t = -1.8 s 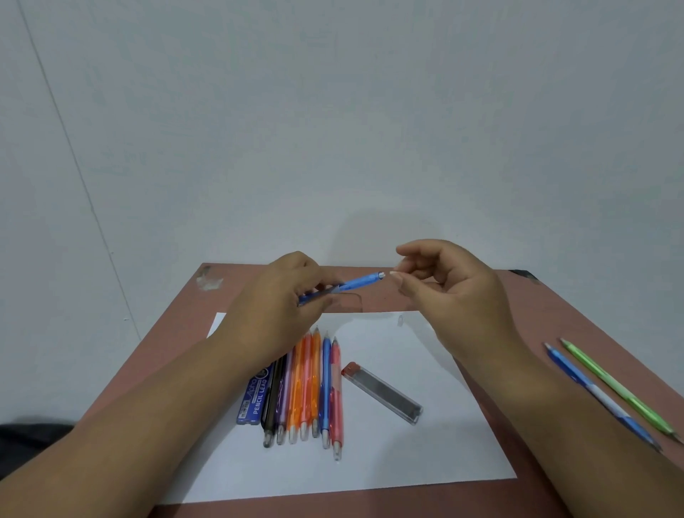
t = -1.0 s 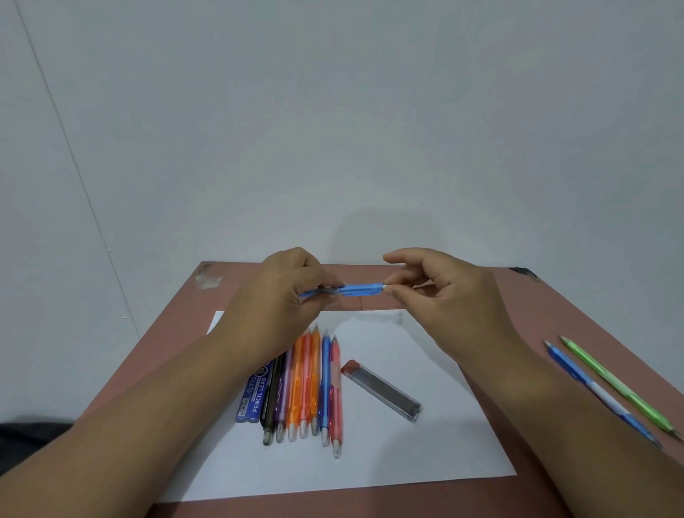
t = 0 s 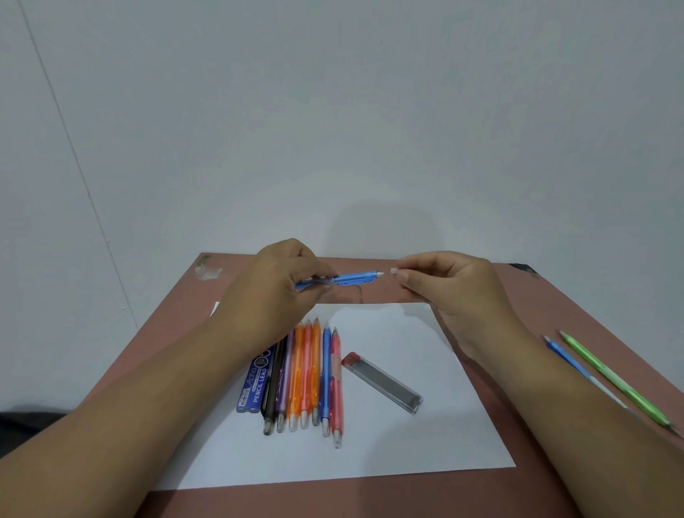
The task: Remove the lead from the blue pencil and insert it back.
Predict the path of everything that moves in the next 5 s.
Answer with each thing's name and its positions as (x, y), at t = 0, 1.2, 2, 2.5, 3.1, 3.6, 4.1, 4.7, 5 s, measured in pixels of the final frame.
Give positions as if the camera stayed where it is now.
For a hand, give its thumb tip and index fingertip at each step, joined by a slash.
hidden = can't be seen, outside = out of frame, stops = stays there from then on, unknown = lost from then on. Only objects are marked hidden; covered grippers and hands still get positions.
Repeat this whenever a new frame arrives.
light blue mechanical pencil: (339, 280) (381, 271) (478, 277) (484, 278) stops
left hand: (327, 282)/(335, 265) (384, 289)/(394, 266) (356, 240)/(439, 324) (370, 246)/(447, 321) (371, 248)/(446, 322) (371, 249)/(447, 323) (371, 248)/(447, 324) (371, 247)/(446, 322) (389, 269)/(445, 324)
right hand: (397, 275)/(400, 265) (412, 238)/(383, 251) (520, 234)/(510, 265) (527, 235)/(517, 265) stops

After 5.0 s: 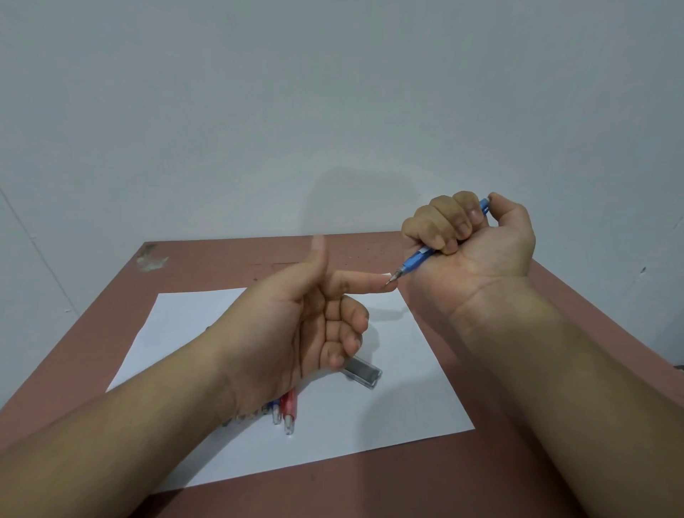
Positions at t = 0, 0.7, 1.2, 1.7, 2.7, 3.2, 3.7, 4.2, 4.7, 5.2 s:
light blue mechanical pencil: (439, 240) (438, 241) (435, 241) (429, 243) (347, 226) (446, 252) (572, 305) (561, 335) (564, 323) (574, 337)
green mechanical pencil: (584, 338) (584, 338) (584, 338) (584, 338) (584, 338) (584, 338) (584, 338) (575, 339) (564, 327) (567, 339)
left hand: (330, 238)/(396, 292) (366, 301)/(389, 288) (371, 298)/(387, 288) (373, 293)/(378, 299) (363, 294)/(355, 306) (466, 325)/(467, 271) (557, 357)/(528, 302) (598, 375)/(570, 313) (497, 345)/(480, 292) (241, 289)/(253, 273)
right hand: (479, 193)/(473, 223) (477, 192)/(470, 224) (473, 195)/(469, 224) (465, 195)/(461, 227) (347, 223)/(342, 207) (453, 239)/(436, 236) (589, 303)/(567, 296) (578, 318)/(552, 322) (567, 304)/(551, 315) (354, 324)/(330, 320)

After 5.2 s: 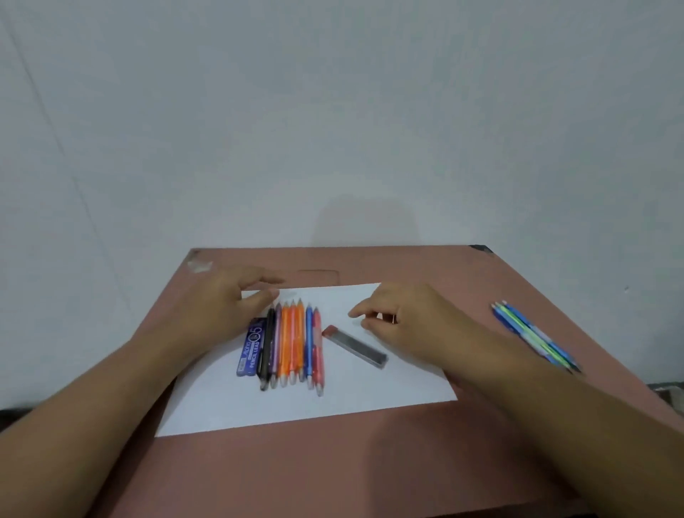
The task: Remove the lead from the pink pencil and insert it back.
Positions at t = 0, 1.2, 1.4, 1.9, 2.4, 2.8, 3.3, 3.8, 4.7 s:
pink mechanical pencil: (318, 350) (323, 250) (324, 232) (307, 257) (297, 263) (298, 266) stops
clear cap of pink pencil: (320, 391) (341, 207) (342, 185) (347, 232) (353, 285) stops
small white pencil eraser: hidden hidden hidden hidden (338, 251) (339, 254) (343, 259) (351, 261) (365, 292)
left hand: (279, 289)/(287, 277) (322, 276)/(325, 260) (331, 257)/(336, 253) (299, 272)/(308, 265) (285, 270)/(294, 262) (288, 273)/(295, 268) (292, 275)/(298, 270) (291, 275)/(300, 271) (293, 273)/(301, 264)
right hand: (364, 319)/(346, 315) (336, 240)/(337, 240) (337, 218)/(337, 224) (350, 239)/(347, 234) (357, 285)/(354, 286) (360, 289)/(358, 289) (348, 260)/(345, 256) (358, 258)/(355, 260) (359, 260)/(355, 249)

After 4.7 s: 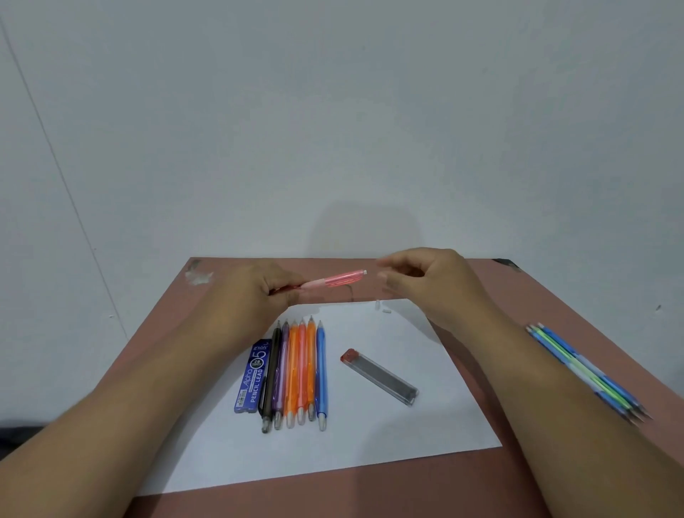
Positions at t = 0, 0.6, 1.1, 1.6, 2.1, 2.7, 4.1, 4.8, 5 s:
pink mechanical pencil: (318, 283) (354, 274) (357, 294) (354, 299) (375, 298) stops
lead case with red lid: (379, 377) (379, 377) (379, 377) (379, 377) (380, 377) (374, 322) (367, 312) (366, 319) (369, 306)
left hand: (307, 288)/(316, 278) (300, 279)/(304, 251) (312, 286)/(307, 257) (316, 289)/(310, 268) (311, 292)/(309, 269) (325, 301)/(335, 287) (322, 274)/(329, 277) (324, 270)/(334, 278) (309, 259)/(327, 269)
right hand: (383, 275)/(378, 263) (384, 270)/(381, 261) (387, 289)/(384, 289) (390, 285)/(385, 279) (350, 379)/(334, 329) (359, 323)/(362, 293) (362, 298)/(349, 269) (367, 315)/(342, 315) (375, 303)/(348, 303)

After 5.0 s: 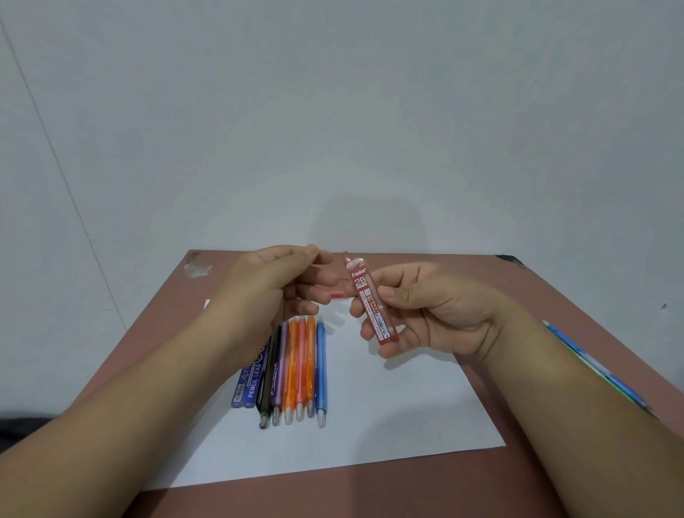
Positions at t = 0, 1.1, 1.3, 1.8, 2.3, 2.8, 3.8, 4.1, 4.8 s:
lead case with red lid: (371, 300) (383, 263) (383, 262) (378, 268) (381, 264) (380, 265) (380, 261) (375, 273) (380, 261)
left hand: (309, 252)/(327, 263) (309, 238)/(360, 290) (305, 234)/(359, 290) (299, 231)/(359, 290) stops
right hand: (376, 297)/(349, 297) (391, 268)/(368, 247) (386, 265)/(367, 205) (384, 268)/(361, 242) (387, 264)/(378, 187) (390, 268)/(355, 231) (389, 265)/(349, 226) (389, 267)/(353, 241) (386, 260)/(378, 189)

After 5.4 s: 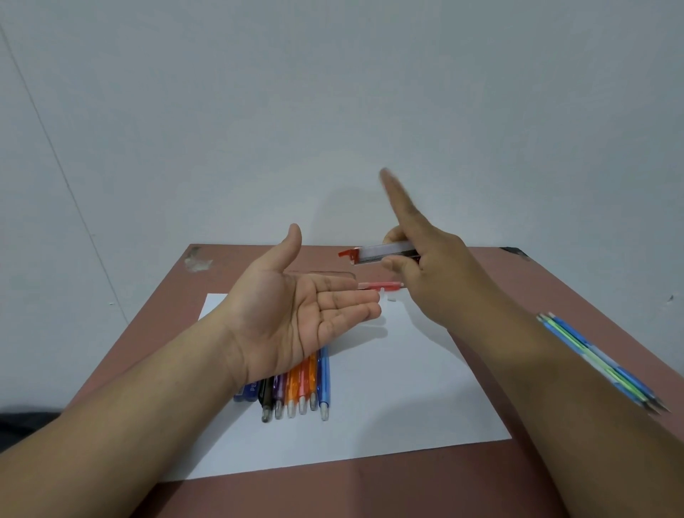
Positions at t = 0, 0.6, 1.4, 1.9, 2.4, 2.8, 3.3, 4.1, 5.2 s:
lead case with red lid: (385, 252) (379, 253) (374, 258) (378, 256) (391, 251) (390, 237) (383, 246) (371, 308) (375, 357)
thin pencil lead: hidden hidden hidden (345, 267) (333, 256) (313, 238) (316, 239) (315, 243) (346, 262)
left hand: (298, 223)/(361, 288) (333, 268)/(336, 268) (333, 265)/(335, 279) (325, 264)/(329, 276) (298, 251)/(306, 260) (278, 241)/(285, 248) (278, 241)/(285, 250) (277, 243)/(285, 252) (332, 258)/(332, 261)
right hand: (389, 254)/(362, 197) (385, 260)/(357, 237) (379, 263)/(351, 241) (379, 263)/(355, 242) (390, 259)/(369, 237) (398, 243)/(382, 223) (384, 245)/(375, 208) (361, 307)/(357, 261) (358, 266)/(353, 263)

